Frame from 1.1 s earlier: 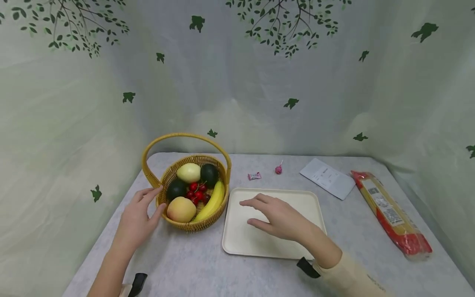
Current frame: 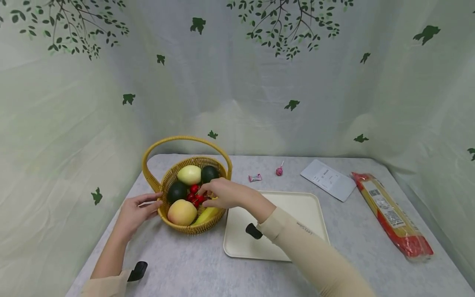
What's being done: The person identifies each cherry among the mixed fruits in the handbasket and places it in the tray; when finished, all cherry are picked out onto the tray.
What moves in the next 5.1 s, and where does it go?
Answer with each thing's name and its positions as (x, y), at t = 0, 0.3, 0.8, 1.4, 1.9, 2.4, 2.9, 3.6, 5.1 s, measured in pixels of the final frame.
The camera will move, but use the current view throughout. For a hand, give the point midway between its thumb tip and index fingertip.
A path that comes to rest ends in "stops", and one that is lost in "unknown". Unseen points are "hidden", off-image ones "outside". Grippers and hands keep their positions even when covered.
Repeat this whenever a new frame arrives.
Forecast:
red cherry: hidden hidden hidden hidden hidden hidden hidden (205, 197) (242, 200)
right hand: (193, 201) (187, 198) (192, 201) (193, 206) (193, 208) (193, 205) (191, 199) (200, 201) (235, 203)

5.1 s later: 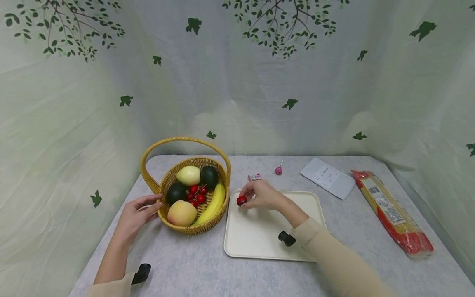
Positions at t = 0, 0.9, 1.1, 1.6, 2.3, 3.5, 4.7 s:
right hand: (235, 203) (230, 207) (230, 206) (230, 206) (227, 192) (188, 197) (191, 202)

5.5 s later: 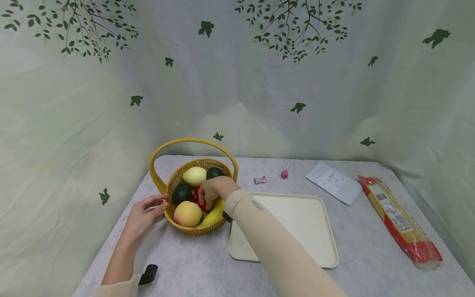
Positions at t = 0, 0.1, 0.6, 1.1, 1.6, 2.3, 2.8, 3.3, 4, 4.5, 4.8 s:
red cherry: hidden hidden hidden hidden hidden (219, 197) (243, 198) (257, 202) (255, 207) stops
right hand: (199, 208) (198, 208) (197, 209) (197, 211) (199, 210) (212, 201) (236, 201) (249, 205) (247, 208) stops

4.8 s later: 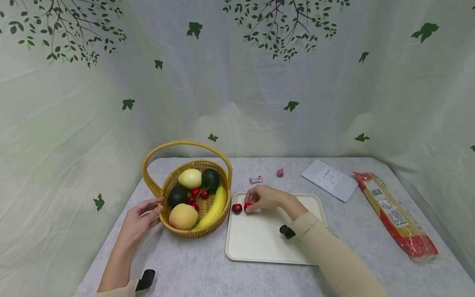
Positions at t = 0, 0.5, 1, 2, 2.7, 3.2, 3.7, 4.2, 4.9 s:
right hand: (240, 209) (239, 208) (236, 201) (196, 194) (188, 190) (189, 192) (188, 196) (188, 200) (193, 203)

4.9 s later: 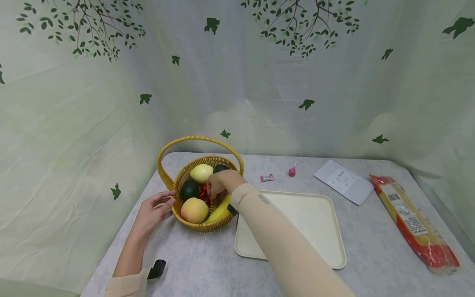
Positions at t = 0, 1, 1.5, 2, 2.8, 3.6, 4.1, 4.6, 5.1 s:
red cherry: hidden hidden (214, 190) (227, 193) (259, 191) (274, 200) (273, 204) stops
right hand: (205, 198) (202, 196) (206, 194) (219, 197) (250, 194) (265, 203) (264, 206) (262, 206) (259, 201)

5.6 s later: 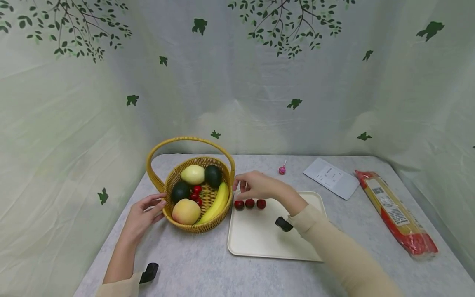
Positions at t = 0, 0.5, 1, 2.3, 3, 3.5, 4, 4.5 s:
right hand: (229, 196) (202, 201) (195, 199) (188, 203) (191, 204) (193, 206) (195, 203) (192, 202)

